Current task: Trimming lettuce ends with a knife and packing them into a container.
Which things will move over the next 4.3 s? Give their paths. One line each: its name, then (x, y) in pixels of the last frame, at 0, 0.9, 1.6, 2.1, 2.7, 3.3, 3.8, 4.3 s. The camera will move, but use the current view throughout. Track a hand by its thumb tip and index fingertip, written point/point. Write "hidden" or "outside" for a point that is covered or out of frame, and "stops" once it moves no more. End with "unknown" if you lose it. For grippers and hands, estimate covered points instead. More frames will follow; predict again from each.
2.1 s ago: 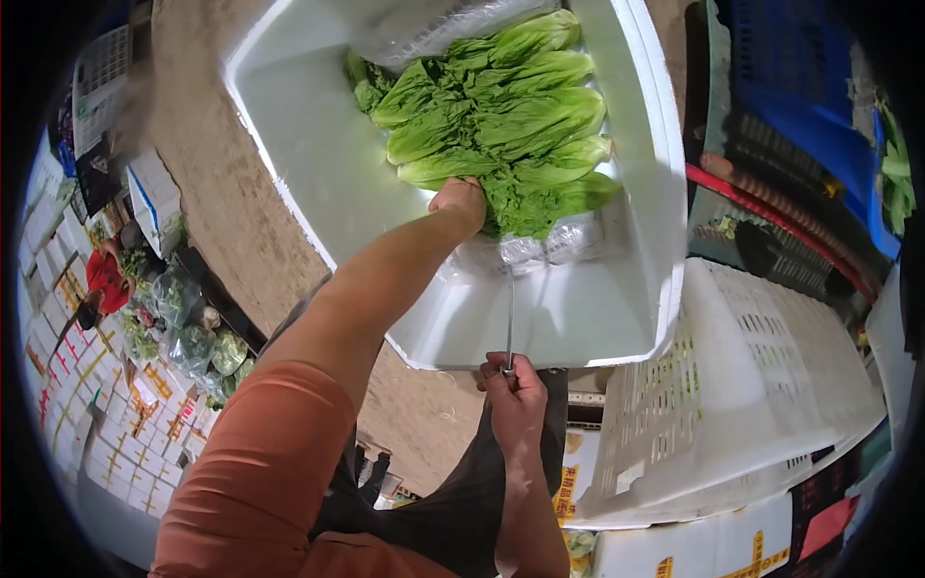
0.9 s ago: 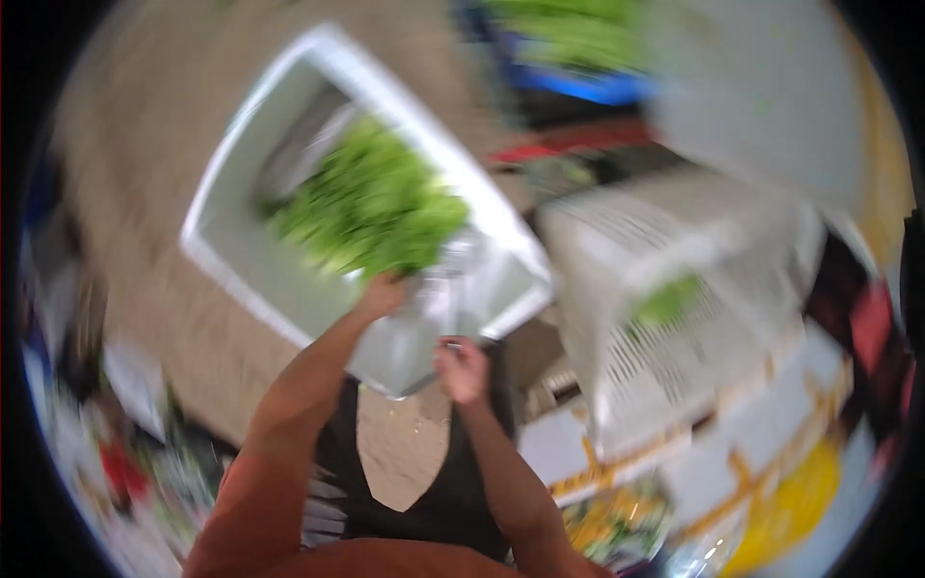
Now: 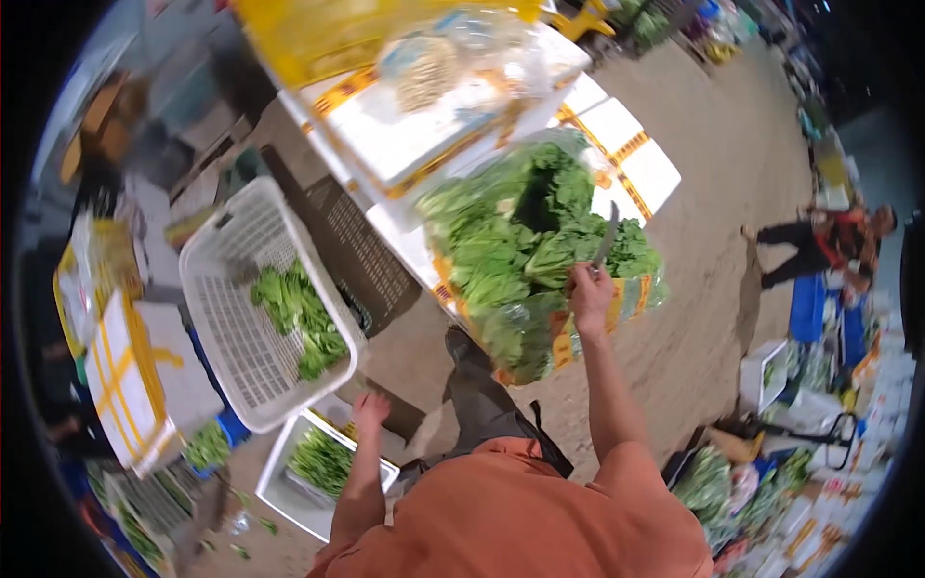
curved knife with wooden handle: (604, 246) (613, 281) (629, 196) (477, 227) (286, 392) (233, 345) (226, 414) (224, 348)
large romaine lettuce head: (484, 210) (588, 198) (565, 196) (431, 367) (320, 480) (236, 441) (254, 489) (261, 473)
left hand: (369, 393)/(374, 395) (570, 208)/(559, 198) (547, 246)/(535, 217) (455, 367)/(413, 291) (326, 468)/(295, 448) (234, 444)/(239, 410) (244, 476)/(248, 442) (260, 460)/(261, 429)
right hand: (579, 262)/(576, 270) (590, 289)/(588, 290) (598, 220)/(607, 209) (473, 299)/(470, 269) (311, 420)/(307, 411) (240, 349)/(237, 346) (232, 426)/(232, 416) (245, 373)/(240, 363)

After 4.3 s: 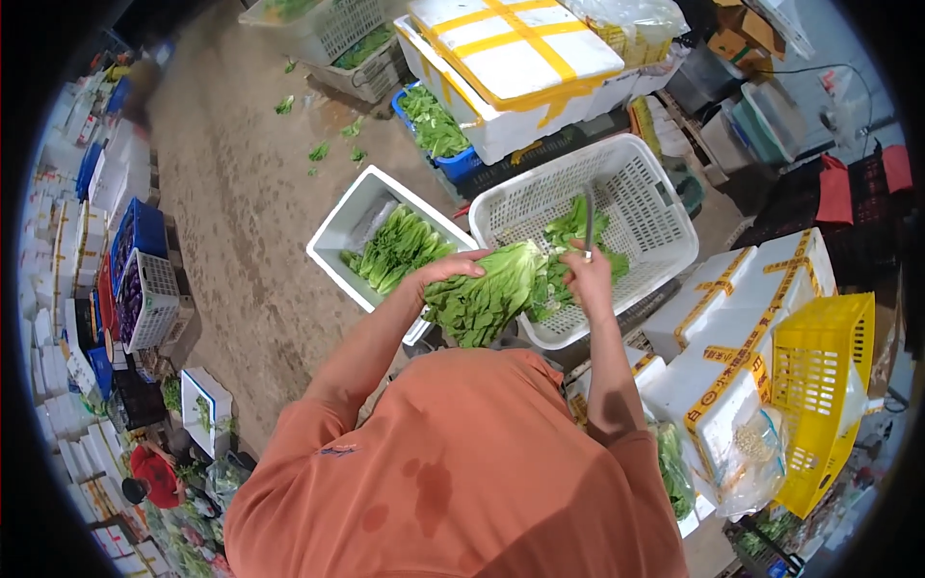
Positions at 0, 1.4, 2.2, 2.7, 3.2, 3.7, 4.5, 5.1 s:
curved knife with wooden handle: (588, 231) (468, 153) (449, 195) (512, 253) (597, 255) (514, 230) (570, 203) (486, 222)
large romaine lettuce head: (484, 292) (431, 312) (431, 289) (486, 305) (516, 280) (491, 285) (474, 289) (459, 299)
left hand: (483, 274)/(501, 260) (433, 268)/(437, 261) (436, 249)/(438, 244) (517, 278)/(514, 256) (535, 283)/(530, 248) (509, 268)/(503, 244) (478, 234)/(500, 239) (442, 248)/(472, 259)
right hand: (565, 255)/(569, 242) (477, 169)/(482, 175) (466, 217)/(464, 205) (534, 274)/(534, 261) (593, 277)/(589, 277) (519, 263)/(519, 254) (564, 235)/(567, 235) (478, 243)/(477, 245)

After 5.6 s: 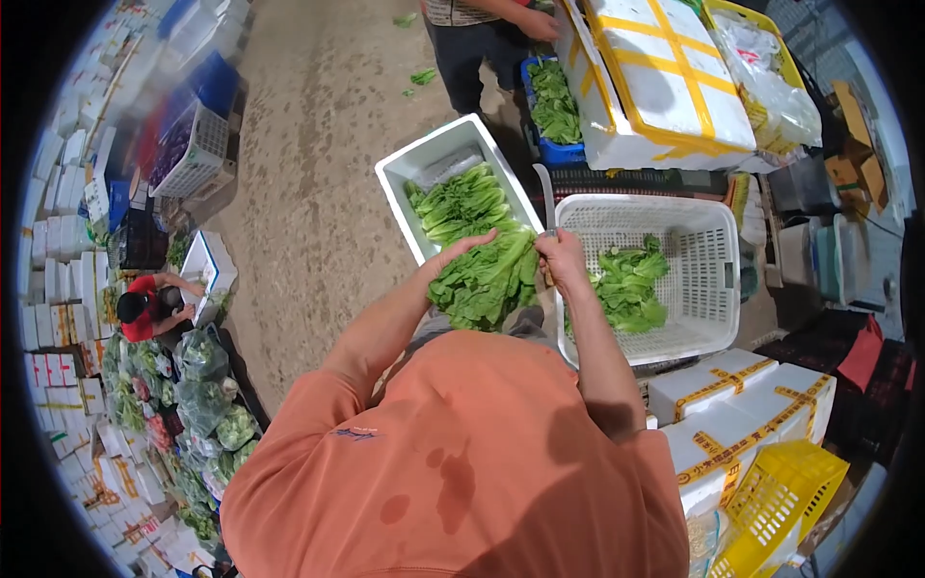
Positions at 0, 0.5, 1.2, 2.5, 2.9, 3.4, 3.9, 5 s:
curved knife with wooden handle: (549, 211) (639, 251) (531, 216) (484, 255) (515, 310) (495, 311) (490, 314) (500, 302)
large romaine lettuce head: (488, 275) (472, 276) (483, 274) (456, 295) (470, 266) (463, 280) (445, 277) (450, 288)
left hand: (499, 232)/(523, 249) (479, 232)/(500, 251) (476, 223)/(500, 241) (442, 267)/(457, 271) (458, 249)/(468, 251) (454, 266)/(455, 268) (442, 259)/(441, 261) (459, 270)/(455, 272)
right hand: (539, 240)/(541, 240) (621, 276)/(626, 280) (518, 237)/(522, 241) (486, 275)/(483, 282) (510, 314)/(508, 321) (491, 315)/(493, 323) (484, 323)/(485, 330) (489, 316)/(488, 322)

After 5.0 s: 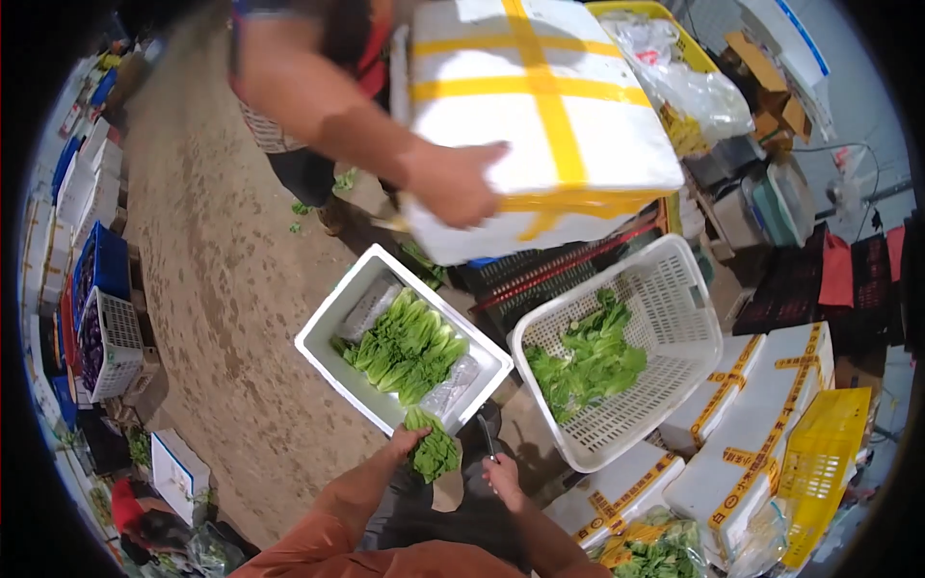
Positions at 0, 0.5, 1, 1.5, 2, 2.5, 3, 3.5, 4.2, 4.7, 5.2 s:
curved knife with wooden handle: (488, 442) (447, 420) (485, 396) (490, 404) (413, 323) (456, 402) (497, 390) (501, 390) (463, 450) (488, 468) (502, 436)
large romaine lettuce head: (431, 445) (371, 434) (408, 437) (410, 457) (380, 404) (377, 406) (410, 398) (412, 434) (388, 388) (419, 422) (405, 396)
left hand: (431, 426)/(426, 424) (370, 411)/(370, 414) (384, 419)/(390, 415) (393, 442)/(403, 440) (376, 389)/(379, 385) (376, 388)/(381, 387) (407, 387)/(403, 370) (401, 418)/(400, 406) (392, 382)/(379, 379) (426, 415)/(408, 414) (405, 388)/(391, 394)
right hand: (485, 461)/(486, 465) (444, 432)/(447, 437) (470, 401)/(474, 407) (487, 419)/(488, 420) (407, 329)/(411, 332) (456, 422)/(458, 427) (490, 404)/(492, 410) (501, 411)/(501, 418) (466, 469)/(469, 467) (501, 481)/(503, 474) (511, 450)/(513, 441)

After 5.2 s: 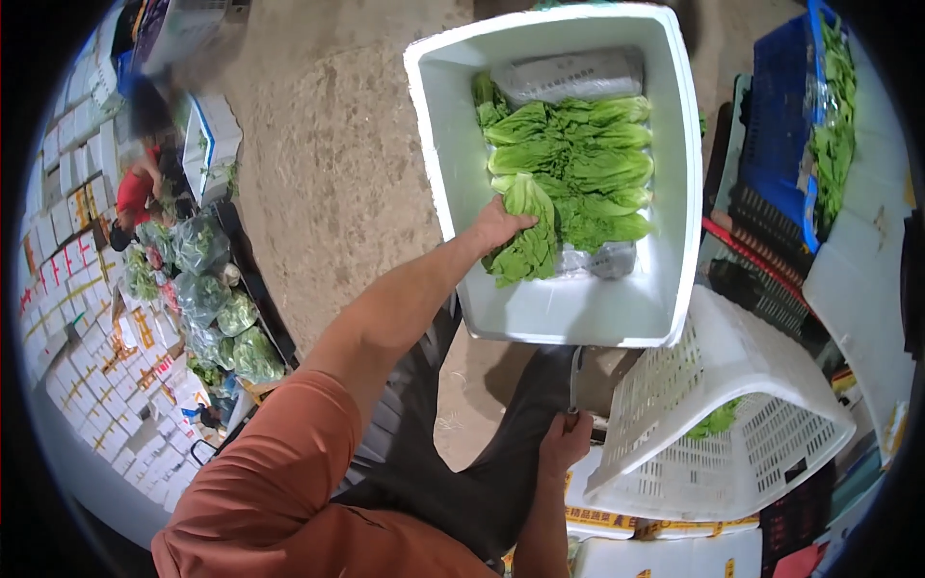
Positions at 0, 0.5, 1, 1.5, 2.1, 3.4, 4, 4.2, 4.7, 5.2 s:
curved knife with wooden handle: (574, 390) (587, 391) (563, 372) (555, 382) (624, 484) (501, 550) outside outside outside outside
large romaine lettuce head: (525, 228) (503, 113) (479, 109) (494, 116) stops
romaine lettuce head: hidden hidden hidden hidden hidden (510, 554) outside outside outside outside
left hand: (533, 217)/(508, 200) (493, 91)/(481, 96) (497, 137)/(493, 99) (498, 160)/(497, 146) (653, 369)/(648, 341) (506, 475)/(512, 450) outside outside outside outside
right hand: (565, 416)/(576, 409) (572, 410)/(580, 405) (559, 402)/(570, 394) (530, 398)/(539, 400) (603, 492)/(597, 492) (487, 542)/(498, 548) outside outside outside outside

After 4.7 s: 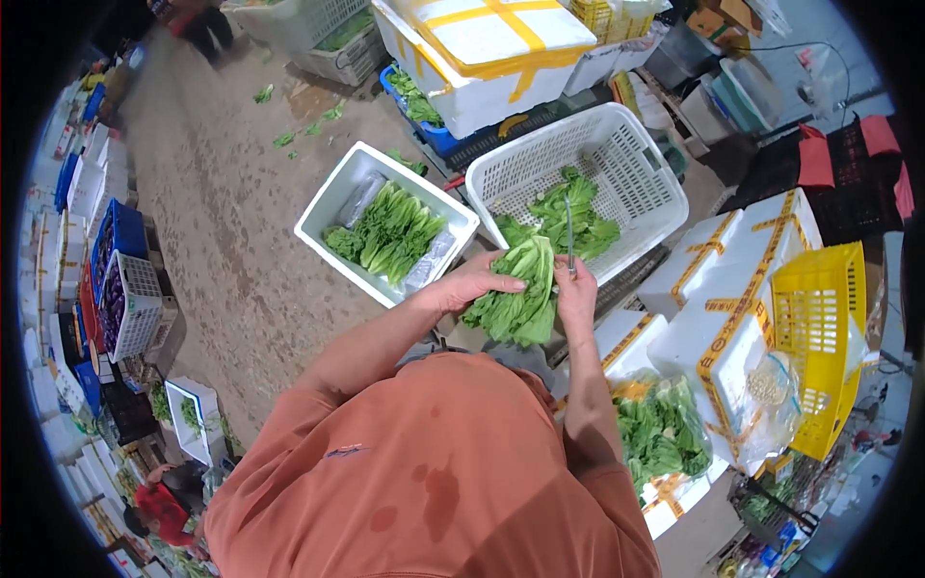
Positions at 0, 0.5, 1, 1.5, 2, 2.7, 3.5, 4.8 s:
curved knife with wooden handle: (569, 243) (559, 208) (593, 237) (579, 176) (585, 180) (595, 209) (592, 184) (510, 173)
romaine lettuce head: (519, 289) (547, 230) (560, 223) (552, 225) (537, 232) (586, 259) (558, 229) (523, 228)
left hand: (525, 286)/(535, 259) (547, 245)/(540, 209) (555, 241)/(548, 201) (561, 231)/(554, 202) (543, 201)/(538, 199) (557, 211)/(553, 219) (545, 186)/(558, 195) (513, 224)/(488, 201)
right hand: (556, 263)/(559, 261) (578, 227)/(575, 215) (596, 241)/(592, 245) (574, 209)/(574, 205) (577, 196)/(580, 187) (604, 244)/(582, 226) (579, 206)/(572, 201) (511, 207)/(511, 194)

